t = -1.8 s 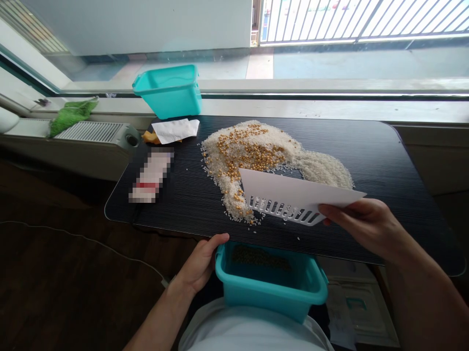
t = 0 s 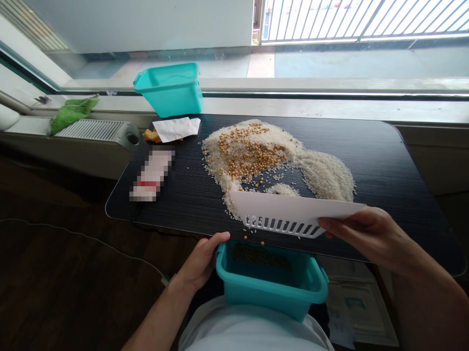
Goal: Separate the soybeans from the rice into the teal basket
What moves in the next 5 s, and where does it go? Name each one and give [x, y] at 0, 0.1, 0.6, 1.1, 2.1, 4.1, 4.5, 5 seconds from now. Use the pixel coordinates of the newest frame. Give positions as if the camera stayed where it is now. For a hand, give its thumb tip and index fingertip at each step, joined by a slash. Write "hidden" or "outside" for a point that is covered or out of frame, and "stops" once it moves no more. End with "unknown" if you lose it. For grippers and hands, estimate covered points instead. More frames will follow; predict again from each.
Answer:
white slotted plastic divider: [293, 214] [291, 217] [298, 230] [313, 203] [321, 226] hidden [238, 171] [245, 178]
left hand: [232, 231]/[228, 246] [232, 232]/[228, 245] [231, 231]/[227, 245] [232, 231]/[233, 238] [233, 231]/[235, 236] [231, 229]/[227, 244] [232, 229]/[230, 242] [232, 229]/[234, 233]
right hand: [317, 223]/[317, 232] [315, 225]/[318, 235] [324, 243]/[321, 245] [327, 225]/[326, 227] [342, 247]/[336, 239] unknown

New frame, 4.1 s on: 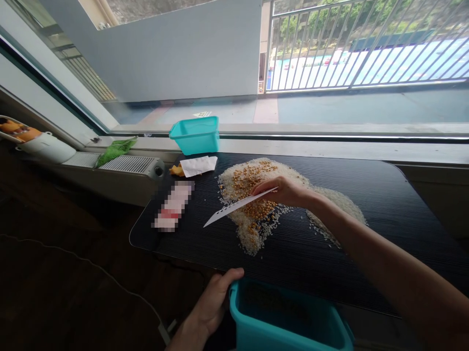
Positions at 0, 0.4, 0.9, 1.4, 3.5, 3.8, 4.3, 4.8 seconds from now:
white slotted plastic divider: hidden [251, 207] [258, 214] [264, 216] [289, 163] [284, 170] [283, 176] [285, 153]
left hand: [244, 265]/[240, 283] [245, 265]/[243, 281] [245, 265]/[247, 270] [245, 266]/[246, 275] [245, 265]/[243, 282] [245, 265]/[241, 282] [245, 265]/[241, 284] [245, 265]/[237, 288]

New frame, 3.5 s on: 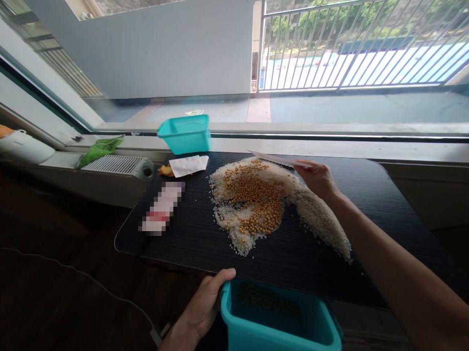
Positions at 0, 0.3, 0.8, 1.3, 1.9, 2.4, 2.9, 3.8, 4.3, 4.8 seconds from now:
white slotted plastic divider: [280, 162] [275, 169] [274, 175] [276, 152] [271, 143] [294, 141] [310, 150] [311, 150] [308, 150] [316, 149]
teal basket with soybeans: [278, 319] [279, 320] [279, 321] [279, 317] [276, 307] stops
left hand: [236, 265]/[234, 283] [236, 265]/[232, 283] [236, 266]/[232, 285] [236, 265]/[229, 288] [234, 267]/[231, 281] [229, 274]/[226, 276] [232, 270]/[234, 275] unknown
right hand: [289, 166]/[289, 163] [288, 173]/[285, 172] [291, 181]/[286, 179] [292, 158]/[286, 158] [280, 142]/[279, 142] [305, 143]/[307, 146] [313, 150]/[316, 152] [261, 156]/[263, 153] [305, 156]/[314, 141] [329, 141]/[331, 141]

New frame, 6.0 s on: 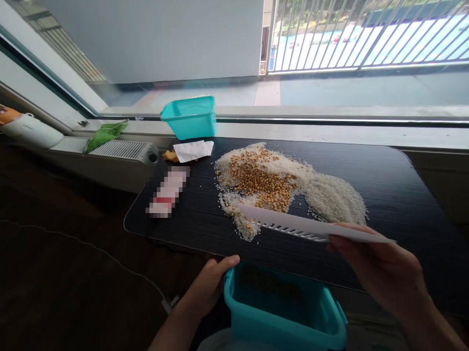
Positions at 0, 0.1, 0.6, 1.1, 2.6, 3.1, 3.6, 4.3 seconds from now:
white slotted plastic divider: [308, 226] [304, 224] [289, 221] [296, 227] [301, 230] [297, 233] [308, 240] [284, 235]
teal basket with soybeans: [282, 307] [281, 308] [270, 306] stops
left hand: [241, 253]/[237, 265] [241, 255]/[242, 257] [234, 257]/[233, 253] [234, 256]/[232, 254] [234, 256]/[234, 256] [234, 257]/[235, 255] [234, 258]/[235, 254] [234, 257]/[232, 251]
right hand: [328, 236]/[324, 227] [325, 234]/[318, 226] [311, 227]/[308, 227] [316, 232]/[316, 229] [323, 233]/[326, 240] [320, 237]/[323, 238] [328, 242]/[334, 248] [305, 237]/[307, 240]

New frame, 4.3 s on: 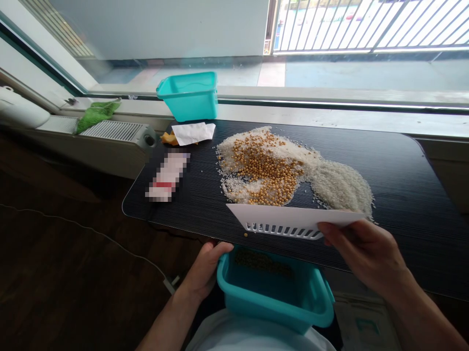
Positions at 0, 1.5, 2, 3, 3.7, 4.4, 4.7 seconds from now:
white slotted plastic divider: [292, 220] [302, 216] [300, 218] [293, 233] [344, 206] [327, 204] [342, 214]
left hand: [237, 242]/[235, 236] [235, 242]/[233, 249] stops
right hand: [314, 223]/[314, 226] [322, 221]/[325, 223] [320, 219]/[325, 225] [315, 234]/[316, 237] [365, 216]/[368, 218] [350, 213]/[349, 213] [365, 223]/[365, 219]

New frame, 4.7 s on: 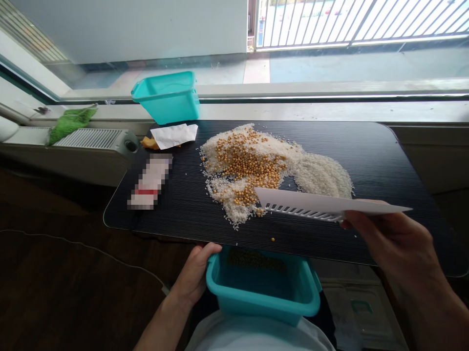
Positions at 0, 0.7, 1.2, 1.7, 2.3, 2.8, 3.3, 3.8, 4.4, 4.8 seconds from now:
white slotted plastic divider: [322, 205] [319, 206] [315, 203] [315, 203] [311, 203] [319, 216] [292, 229] [287, 228] [327, 196] [298, 202]
right hand: [343, 211]/[344, 207] [339, 212]/[344, 218] [333, 210]/[339, 213] [335, 209]/[342, 213] [331, 208]/[337, 213] [335, 220]/[341, 222] [319, 226]/[318, 224] [311, 223]/[309, 224] [345, 200]/[350, 205] [320, 206]/[316, 200]

